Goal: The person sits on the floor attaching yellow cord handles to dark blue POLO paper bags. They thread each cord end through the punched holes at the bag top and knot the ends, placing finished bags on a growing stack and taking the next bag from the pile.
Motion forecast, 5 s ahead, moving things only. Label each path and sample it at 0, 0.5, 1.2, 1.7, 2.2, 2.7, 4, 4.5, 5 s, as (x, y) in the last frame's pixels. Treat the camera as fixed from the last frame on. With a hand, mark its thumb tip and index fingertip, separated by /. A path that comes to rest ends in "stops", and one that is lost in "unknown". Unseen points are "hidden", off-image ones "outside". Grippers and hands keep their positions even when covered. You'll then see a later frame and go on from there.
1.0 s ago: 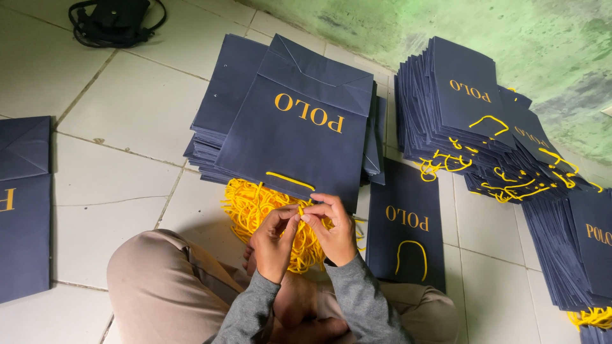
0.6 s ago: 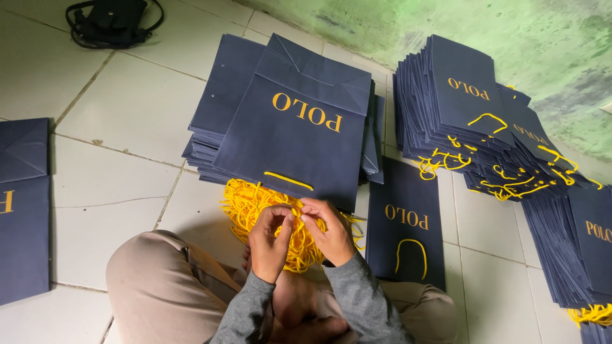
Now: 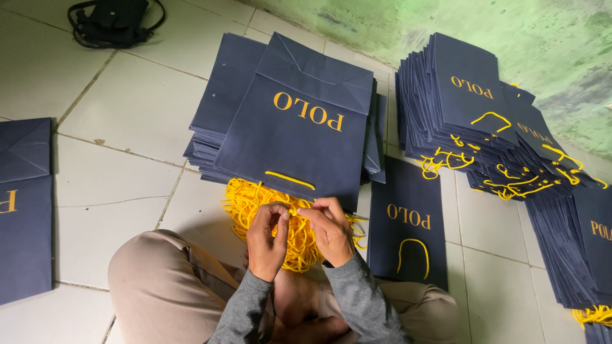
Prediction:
left hand: (283, 213)/(286, 214) (284, 212)/(288, 213) (291, 217)/(293, 213) (301, 222)/(300, 220) (253, 209)/(246, 196) (278, 218)/(279, 216) (253, 210)/(254, 206) (250, 207)/(250, 205) (258, 208)/(257, 205)
right hand: (316, 212)/(297, 211) (302, 216)/(296, 201) (307, 216)/(304, 207) (313, 209)/(310, 214) (321, 219)/(315, 217) (295, 235)/(293, 221) (259, 200)/(258, 195) (263, 203)/(260, 201) (264, 200)/(264, 200)

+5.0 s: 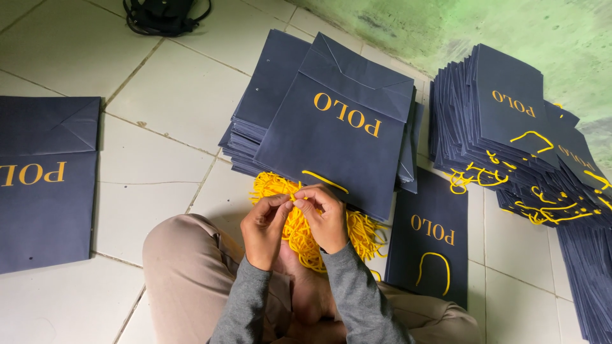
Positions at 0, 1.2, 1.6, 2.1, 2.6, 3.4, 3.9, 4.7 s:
yellow cord handle: (325, 181) (329, 183) (320, 179) (329, 185) (330, 186) (322, 182) (353, 159) (358, 158)
left hand: (289, 203)/(288, 200) (298, 211)/(287, 196) (293, 210)/(292, 214) (296, 213)/(291, 205) (302, 220)/(300, 218) (299, 206)/(291, 184) (299, 208)/(288, 181) (328, 225)/(330, 196)
right hand: (296, 197)/(295, 196) (302, 201)/(298, 198) (307, 194)/(308, 198) (301, 205)/(296, 201) (313, 206)/(307, 208) (315, 183)/(315, 178) (342, 176)/(340, 167) (375, 183)/(370, 183)

